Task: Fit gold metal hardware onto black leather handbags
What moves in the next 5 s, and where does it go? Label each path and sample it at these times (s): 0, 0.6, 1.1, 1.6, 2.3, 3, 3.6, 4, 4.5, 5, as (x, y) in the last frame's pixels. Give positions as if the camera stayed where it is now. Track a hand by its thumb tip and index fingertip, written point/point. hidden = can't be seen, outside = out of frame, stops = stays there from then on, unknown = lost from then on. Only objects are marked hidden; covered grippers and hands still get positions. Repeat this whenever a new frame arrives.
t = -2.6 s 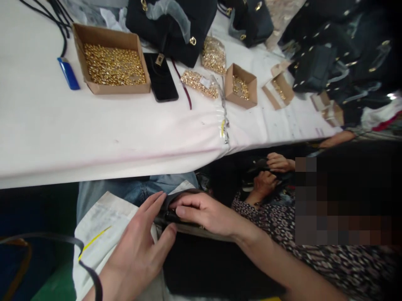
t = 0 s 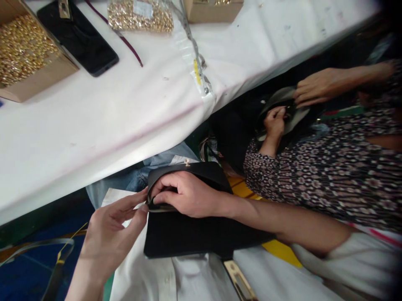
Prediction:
black leather handbag with gold clasp: (192, 216) (192, 213) (193, 213) (183, 212) (173, 212) (177, 212) (177, 213) (174, 213) (174, 211) (172, 215)
left hand: (148, 205)/(146, 195) (147, 201)/(148, 192) (146, 201)/(149, 195) (149, 205)/(150, 190) (141, 203)/(148, 194) (146, 203)/(149, 188) (148, 204)/(151, 190) (149, 200)/(150, 192) (146, 197)/(150, 198) (147, 194)/(155, 190)
right hand: (155, 200)/(153, 203) (153, 198)/(150, 200) (148, 196)/(150, 196) (152, 193)/(151, 187) (152, 191)/(152, 180) (156, 189)/(157, 179) (153, 187)/(155, 180) (150, 187)/(152, 179) (155, 186)/(157, 186) (165, 197)/(145, 189)

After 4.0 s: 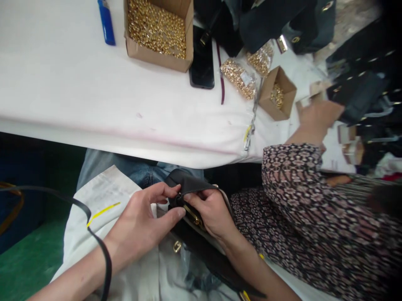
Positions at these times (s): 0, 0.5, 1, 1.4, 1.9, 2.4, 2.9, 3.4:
left hand: (179, 207)/(180, 200) (176, 203)/(180, 206) (177, 199)/(184, 200) (181, 199)/(188, 198) (180, 203)/(189, 207) (181, 205)/(189, 208) (185, 204)/(190, 200) (189, 210)/(185, 187)
right hand: (182, 195)/(180, 187) (185, 196)/(182, 196) (191, 212)/(186, 196) (188, 204)/(185, 194) (187, 202)/(187, 194) (191, 205)/(187, 196) (195, 204)/(192, 196) (199, 204)/(188, 197)

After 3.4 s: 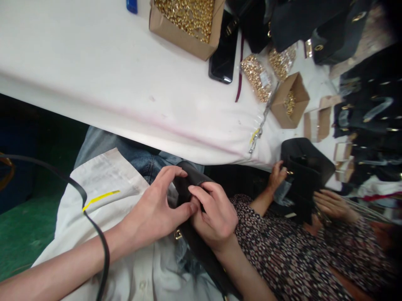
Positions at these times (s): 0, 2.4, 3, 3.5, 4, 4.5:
black leather handbag with gold clasp: (200, 232) (205, 227) (209, 233) (212, 236) (211, 235) (201, 230)
left hand: (191, 201)/(190, 179) (192, 213)/(204, 180) (185, 208)/(219, 188) (200, 226)/(202, 215) (207, 200)/(198, 209) (201, 198)/(188, 187)
right hand: (199, 198)/(191, 189) (192, 179)/(189, 169) (195, 179)/(195, 165) (194, 181)/(191, 166) (190, 185)/(184, 172) (185, 188)/(181, 177)

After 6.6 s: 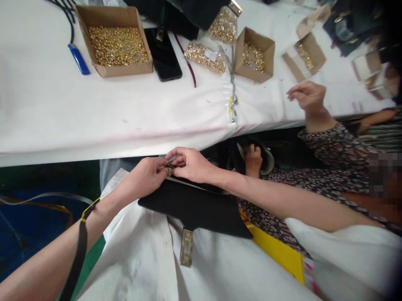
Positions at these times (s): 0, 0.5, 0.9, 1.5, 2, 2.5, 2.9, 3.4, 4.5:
black leather handbag with gold clasp: (195, 201) (192, 203) (191, 205) (192, 203) (196, 208) (207, 193) (205, 192) (207, 192) (208, 189)
left hand: (168, 170)/(168, 177) (167, 171)/(164, 177) (166, 173)/(164, 178) (163, 173)/(161, 180) (166, 178)/(166, 184) (169, 176)/(162, 186) (169, 176)/(159, 186) (171, 175)/(167, 187) (171, 178)/(167, 189)
right hand: (174, 173)/(166, 162) (171, 174)/(168, 163) (171, 175)/(165, 167) (169, 175)/(165, 168) (174, 177)/(165, 167) (179, 179)/(167, 168) (175, 179)/(168, 171) (176, 179)/(167, 168) (179, 175)/(180, 179)

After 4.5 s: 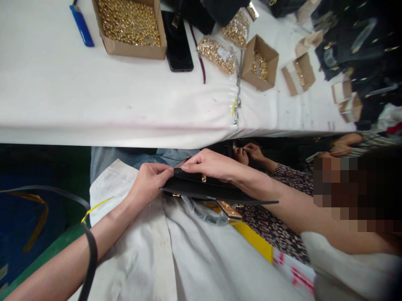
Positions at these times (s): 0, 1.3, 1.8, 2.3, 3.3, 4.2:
black leather handbag with gold clasp: (210, 186) (211, 192) (211, 196) stops
left hand: (173, 171)/(168, 183) (175, 175)/(174, 186) (176, 179)/(175, 182) (174, 180)/(175, 181) (176, 179)/(176, 166) (173, 178)/(183, 178)
right hand: (182, 169)/(181, 174) (180, 175)/(178, 177) (180, 177)/(177, 178) stops

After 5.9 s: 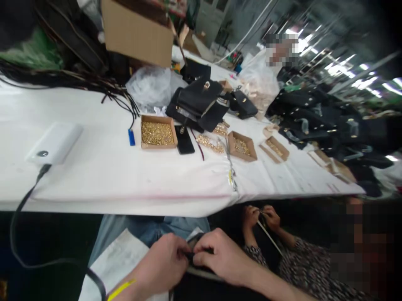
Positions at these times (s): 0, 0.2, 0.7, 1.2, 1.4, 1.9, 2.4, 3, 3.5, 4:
black leather handbag with gold clasp: (210, 283) (199, 258) (203, 250) (203, 249) (211, 251) (218, 254) (218, 277) outside outside outside
left hand: (183, 263)/(195, 268) (183, 264)/(194, 263) (197, 265)/(194, 265) (199, 261)/(197, 255) (198, 265)/(195, 264) (186, 267)/(192, 264) (183, 262)/(187, 264) (184, 260)/(187, 264) (183, 260)/(186, 264) (182, 260)/(185, 267)
right hand: (197, 261)/(200, 268) (199, 264)/(201, 268) (183, 170)/(180, 173) (158, 138)/(158, 140) (157, 132)/(158, 134) (165, 125)/(163, 128) (181, 216)/(179, 216) (195, 256)/(187, 258) (193, 257)/(194, 262) (190, 258)/(188, 263)

